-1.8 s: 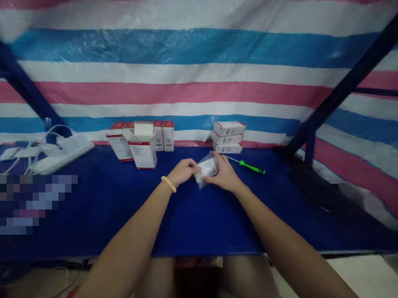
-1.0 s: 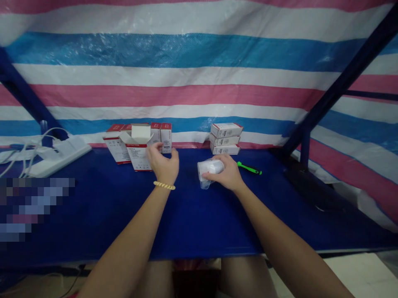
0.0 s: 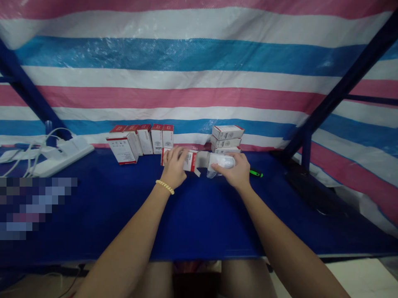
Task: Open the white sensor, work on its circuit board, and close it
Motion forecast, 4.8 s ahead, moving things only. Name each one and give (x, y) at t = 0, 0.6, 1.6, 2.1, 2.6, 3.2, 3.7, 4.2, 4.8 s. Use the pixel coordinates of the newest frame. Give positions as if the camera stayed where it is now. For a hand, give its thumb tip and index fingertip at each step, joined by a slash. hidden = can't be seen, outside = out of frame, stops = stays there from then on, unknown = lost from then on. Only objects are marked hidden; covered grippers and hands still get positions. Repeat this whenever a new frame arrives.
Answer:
red and white cardboard box: (182, 160) (195, 167) (191, 163) (186, 159) (189, 162) (200, 168) (193, 162) (202, 174) (205, 180)
left hand: (180, 168)/(189, 150) (194, 176)/(200, 155) (196, 169)/(193, 151) (189, 167)/(186, 147) (195, 169)/(191, 151) (204, 178)/(204, 158) (204, 167)/(186, 154) (203, 165)/(191, 148) (203, 162)/(199, 160)
right hand: (213, 165)/(225, 155) (209, 170)/(220, 153) (219, 160)/(213, 158) (217, 170)/(218, 169) (218, 161)/(220, 162) (211, 164)/(212, 161) (226, 154)/(223, 157) (213, 164)/(211, 152) (215, 165)/(212, 157)

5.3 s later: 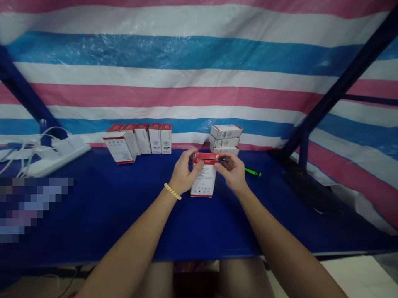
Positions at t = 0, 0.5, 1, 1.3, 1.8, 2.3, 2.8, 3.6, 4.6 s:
red and white cardboard box: (203, 177) (204, 177) (204, 177) (204, 177) (199, 170) (197, 164) (187, 156) (204, 161) (225, 122)
left hand: (202, 163)/(196, 149) (197, 157)/(197, 155) (196, 158)/(201, 152) (197, 161)/(202, 160) (199, 162)/(197, 156) (203, 175)/(192, 147) (189, 165)/(181, 143) (201, 178)/(193, 163) (193, 166)/(188, 158)
right hand: (215, 163)/(216, 155) (216, 164)/(214, 156) (218, 158)/(212, 155) (216, 161)/(212, 160) (204, 179)/(207, 151) (200, 178)/(203, 167) (199, 182)/(197, 167) (208, 165)/(216, 147) (238, 117)/(243, 127)

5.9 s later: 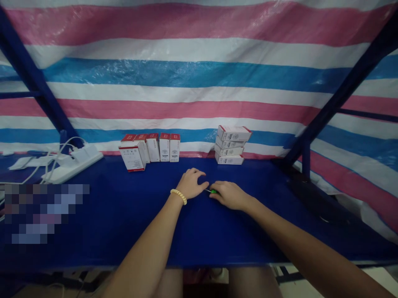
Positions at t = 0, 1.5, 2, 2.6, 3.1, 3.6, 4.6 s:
red and white cardboard box: (132, 157) (132, 157) (132, 157) (134, 154) (200, 176) (200, 174) (206, 173)
left hand: (207, 182)/(205, 176) (205, 187)/(203, 186) (162, 158)/(153, 158) (148, 156)/(129, 156) (197, 182)/(201, 164) (202, 183)/(202, 164) (209, 181)/(206, 163)
right hand: (212, 194)/(212, 192) (210, 176)/(213, 172) (207, 197)/(205, 192) (213, 178)/(208, 181) (212, 177)/(212, 165) (211, 177)/(213, 167) (218, 174)/(218, 162)

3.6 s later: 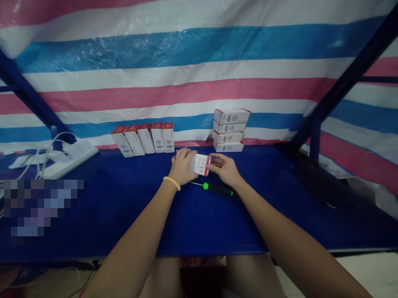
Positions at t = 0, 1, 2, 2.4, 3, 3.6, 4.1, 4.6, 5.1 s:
right hand: (206, 167)/(208, 156) (212, 163)/(213, 151) (220, 160)/(217, 157) (213, 160)/(214, 159) (213, 168)/(209, 153) (210, 165)/(206, 153) (210, 176)/(210, 145) (206, 177)/(205, 151) (203, 174)/(202, 153)

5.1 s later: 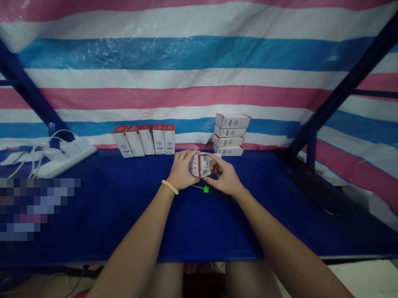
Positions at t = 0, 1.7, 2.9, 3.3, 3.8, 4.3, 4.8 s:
red and white cardboard box: (197, 166) hidden (192, 166) (183, 163) (185, 161) (179, 158) (175, 149)
white sensor with antenna: hidden hidden hidden (207, 163) (209, 161) (218, 161) (225, 161)
right hand: (205, 177)/(204, 156) (213, 169)/(218, 173) (209, 173)/(206, 173) (215, 167)/(214, 167) (207, 164)/(209, 160) unknown

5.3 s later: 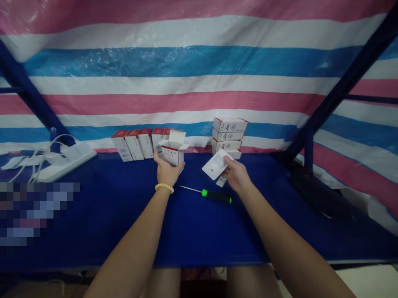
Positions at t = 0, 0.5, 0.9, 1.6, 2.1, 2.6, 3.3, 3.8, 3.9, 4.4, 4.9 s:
white sensor with antenna: (216, 165) (208, 166) (203, 165) (190, 161) (190, 163) (196, 166) (202, 164) (202, 164) (203, 163) (208, 166) (207, 167)
left hand: (182, 162)/(156, 150) (212, 178)/(204, 157) (203, 173)/(198, 156) (180, 169)/(188, 153) (184, 169)/(187, 153) (196, 175)/(193, 156) (205, 171)/(195, 156) (205, 171)/(195, 156) (205, 172)/(196, 156) (209, 179)/(200, 162) (209, 179)/(197, 165)
right hand: (223, 155)/(223, 156) (212, 160)/(214, 160) (216, 160)/(218, 162) (262, 151)/(265, 157) (260, 153)/(264, 155) (251, 151)/(256, 156) (209, 163)/(219, 160) (205, 167)/(219, 160) (205, 168)/(218, 159) (214, 163)/(218, 155) (214, 163)/(217, 156)

